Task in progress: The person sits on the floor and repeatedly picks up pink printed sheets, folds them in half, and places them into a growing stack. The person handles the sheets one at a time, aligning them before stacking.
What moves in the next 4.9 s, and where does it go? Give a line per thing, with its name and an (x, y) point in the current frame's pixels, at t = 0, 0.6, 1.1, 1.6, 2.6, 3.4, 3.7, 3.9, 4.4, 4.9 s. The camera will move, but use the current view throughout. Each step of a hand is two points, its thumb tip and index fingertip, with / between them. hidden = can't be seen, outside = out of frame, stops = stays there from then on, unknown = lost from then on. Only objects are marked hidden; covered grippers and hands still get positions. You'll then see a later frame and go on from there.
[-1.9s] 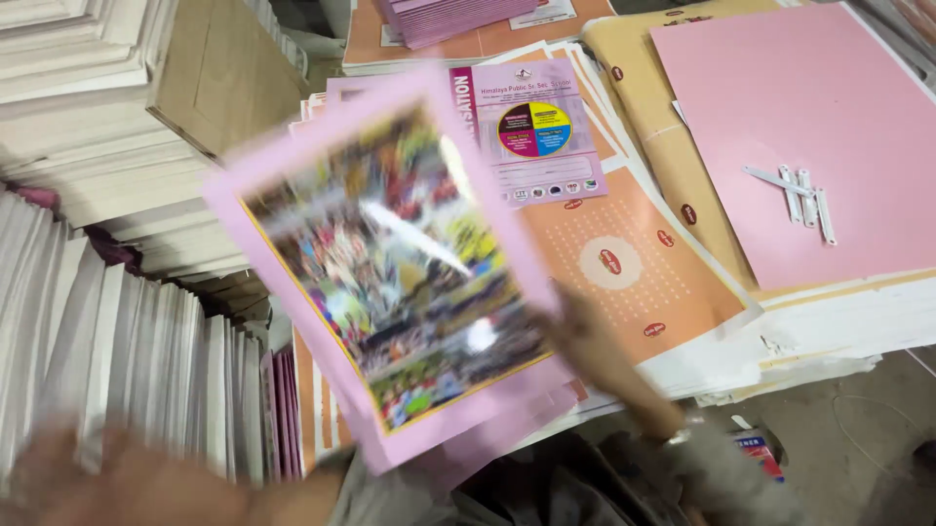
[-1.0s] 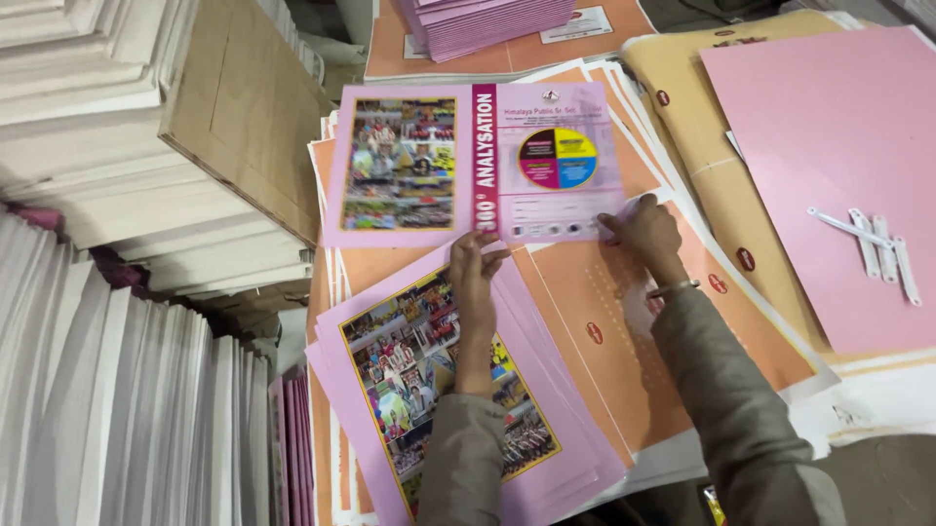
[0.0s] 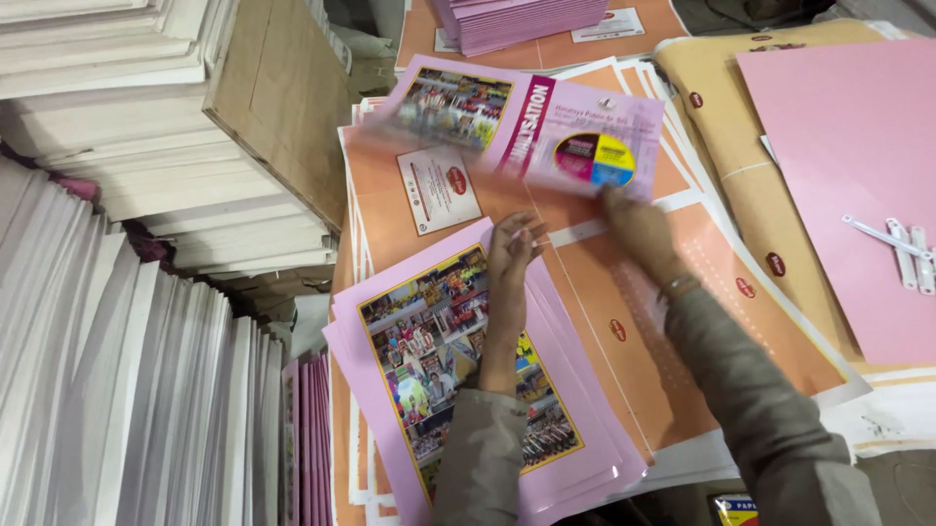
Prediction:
pink photo-collage folder: (456, 373) (456, 373) (456, 373) (456, 373) (456, 373) (456, 373) (456, 373) (445, 389) hidden hidden
pink photo-collage folder: (524, 129) (766, 137) (757, 242) (679, 246) (613, 212) (611, 218) (611, 235) (633, 235) (447, 401) (478, 415)
stack of folded pink folders: (471, 383) (471, 383) (471, 383) (471, 383) (471, 383) (471, 383) (471, 383) (462, 400) (471, 403) (478, 381)
left hand: (525, 232)/(532, 216) (558, 251)/(518, 204) (537, 260)/(501, 204) (545, 270)/(524, 225) (631, 320)/(637, 290) (631, 320)/(626, 266) (588, 303)/(570, 250) (417, 383)/(349, 350) (327, 463)/(355, 411) (438, 433)/(399, 414)
right hand: (608, 201)/(609, 192) (668, 302)/(646, 300) (841, 260)/(868, 234) (756, 311)/(770, 291) (638, 273)/(654, 234) (650, 318)/(681, 282) (640, 297)/(689, 271) (678, 274)/(693, 270) (563, 397)/(565, 336) (536, 366)/(575, 324)

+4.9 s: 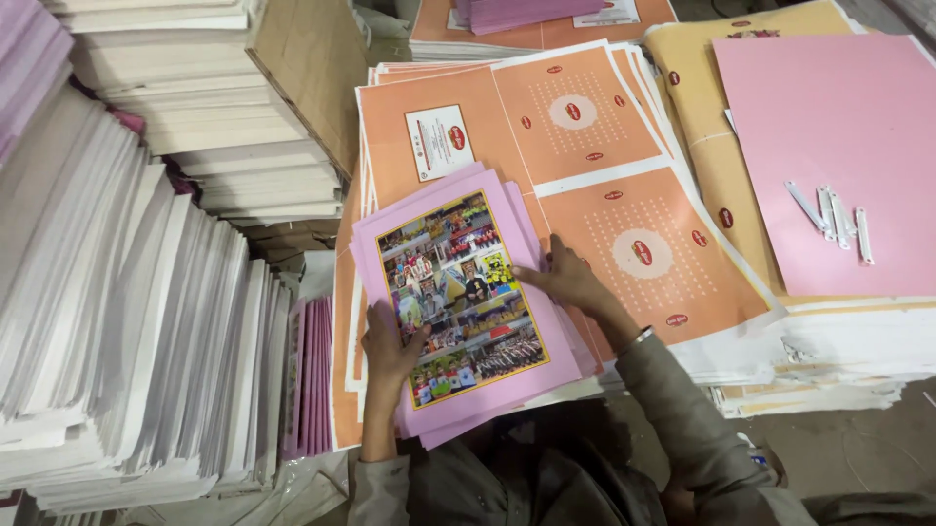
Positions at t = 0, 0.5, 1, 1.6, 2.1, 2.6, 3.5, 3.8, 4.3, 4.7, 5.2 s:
stack of folded pink folders: (465, 304) (460, 297) (427, 283) (458, 216) (460, 212) (441, 209) (444, 223) (464, 200) (458, 190) (446, 154) (441, 142)
left hand: (427, 328)/(395, 312) (417, 333)/(376, 300) (378, 320)/(363, 298) (431, 271)/(338, 223) (610, 197)/(547, 59) (728, 174)/outside (321, 295)/(331, 262) (393, 296)/(386, 283) (408, 277)/(396, 277) (403, 203)/(384, 217) (375, 201)/(371, 202)
right hand: (514, 273)/(551, 248) (497, 249)/(512, 259) (520, 292)/(518, 229) (549, 261)/(547, 230) (549, 267)/(549, 221) (541, 266)/(545, 211) (526, 274)/(524, 247) (531, 258)/(531, 249) (534, 223)/(532, 221) (513, 159)/(523, 182) (519, 155)/(514, 167)

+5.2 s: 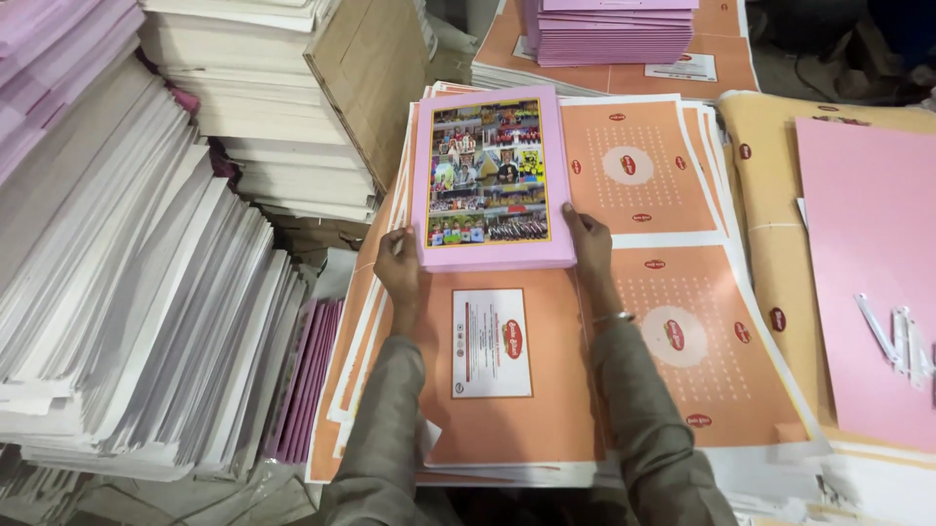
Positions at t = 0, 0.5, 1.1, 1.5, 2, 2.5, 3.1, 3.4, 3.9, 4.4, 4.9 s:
stack of folded pink folders: (490, 175) (494, 177) (512, 159) (511, 153) (513, 145) stops
bunch of unfolded pink printed sheets: hidden hidden hidden hidden hidden outside outside outside outside (335, 461) (641, 426)
left hand: (413, 230)/(409, 230) (470, 278)/(429, 233) (458, 250)/(448, 211) (467, 252)/(419, 211) (323, 301)/(283, 260) outside outside outside outside outside (452, 525)/(459, 504)
right hand: (570, 208)/(562, 216) (553, 288)/(599, 230) (566, 252)/(597, 208) (572, 252)/(601, 213) (581, 263)/(611, 228) (584, 274)/(595, 250) (586, 278)/(592, 262) (598, 280)/(600, 265) (459, 282)/(425, 270) (490, 462)/(504, 410) (733, 513)/(731, 495)

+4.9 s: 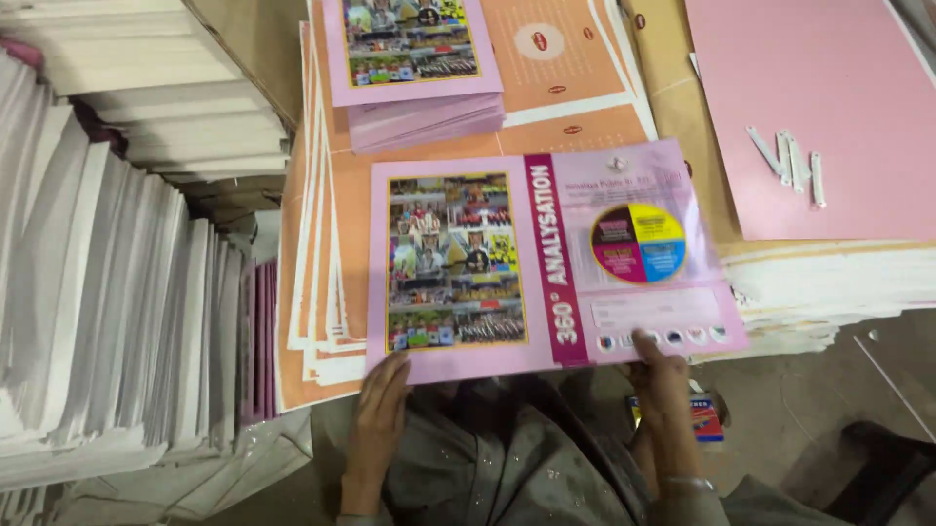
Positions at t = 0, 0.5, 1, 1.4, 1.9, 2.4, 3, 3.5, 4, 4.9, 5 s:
bunch of unfolded pink printed sheets: (548, 263) (603, 227) stops
pink photo-collage folder: hidden (550, 231) (550, 231) (550, 231) (540, 224) (639, 128) (516, 194) (518, 202) (503, 219) (509, 224) (527, 213)
left hand: (400, 391)/(402, 370) (640, 417)/(636, 379) (527, 411)/(498, 429) (534, 411)/(525, 405) (499, 395)/(504, 378) (602, 210)/(569, 142) (579, 286)/(561, 253) (570, 364)/(568, 308) (593, 174)/(580, 136) (453, 271)/(424, 242) (469, 273)/(437, 239)
right hand: (642, 335)/(643, 324) (628, 359)/(629, 363) (518, 432)/(530, 428) (471, 341)/(472, 297) (463, 328)/(458, 298) (835, 242)/(803, 232) (537, 351)/(529, 264) (524, 311)/(524, 253) (511, 326)/(516, 275) (553, 314)/(569, 264) (579, 289)/(599, 240)

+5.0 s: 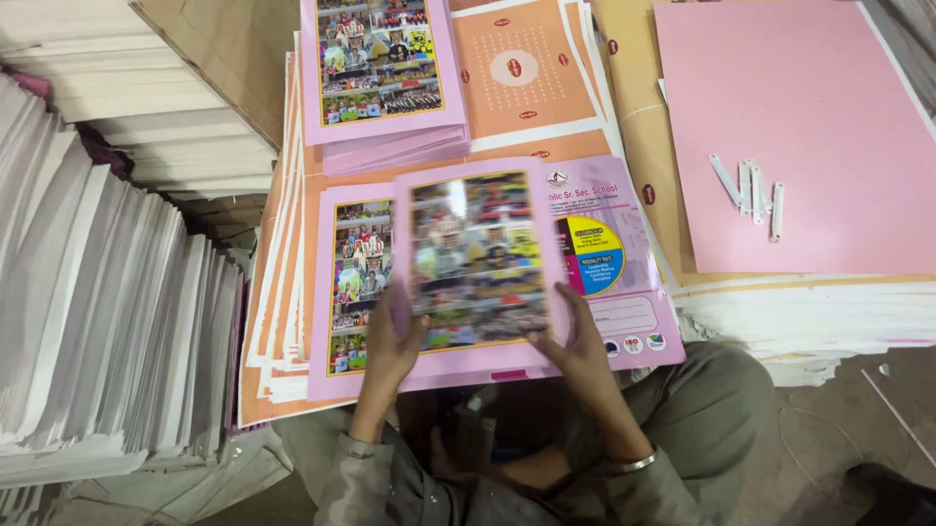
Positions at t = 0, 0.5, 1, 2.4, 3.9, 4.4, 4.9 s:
pink photo-collage folder: (475, 263) (602, 140) (576, 52) stops
pink photo-collage folder: (570, 278) (570, 278) (570, 278) (546, 168) (456, 282) (460, 285) (489, 302)
left hand: (426, 320)/(395, 286) (464, 328)/(434, 289) (396, 321)/(371, 293) (495, 262)/(445, 201) (553, 262)/(537, 217) (541, 215)/(522, 178) (396, 235)/(411, 198)
right hand: (531, 339)/(551, 288) (703, 198)/(716, 145) (552, 214)/(576, 168) (722, 287)/(686, 273) (492, 408)/(498, 329) (528, 412)/(520, 360) (601, 369)/(565, 330)

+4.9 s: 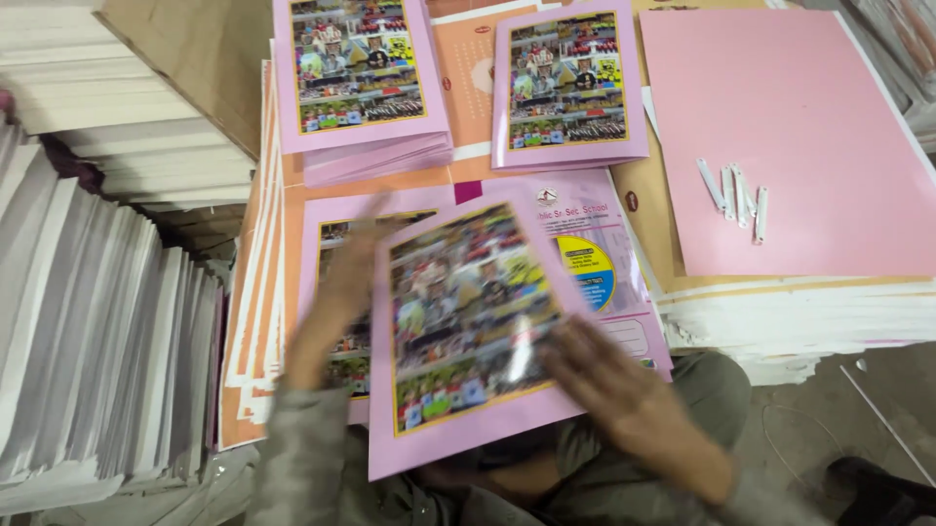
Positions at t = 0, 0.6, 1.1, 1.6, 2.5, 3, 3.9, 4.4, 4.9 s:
pink photo-collage folder: (471, 321) (560, 86) (547, 81) (547, 81) (547, 81) (547, 81) (547, 81) hidden hidden
pink photo-collage folder: (563, 263) (563, 263) (563, 263) (435, 263) (405, 297) (428, 279) (437, 301) (527, 107) (552, 77)
left hand: (377, 249)/(392, 210) (372, 311)/(332, 284) (311, 317)/(295, 303) (140, 407)/(168, 319) (451, 321)/(438, 283) (515, 384)/(519, 334) (507, 249)/(496, 213) (269, 274)/(275, 247) (357, 310)/(333, 287)
right hand: (585, 386)/(548, 348) (612, 162)/(597, 124) (405, 428)/(420, 346) (457, 358)/(452, 316) (508, 388)/(470, 336) (485, 399)/(475, 351) (510, 405)/(488, 366) (630, 233)/(604, 202) (548, 228)/(536, 190)

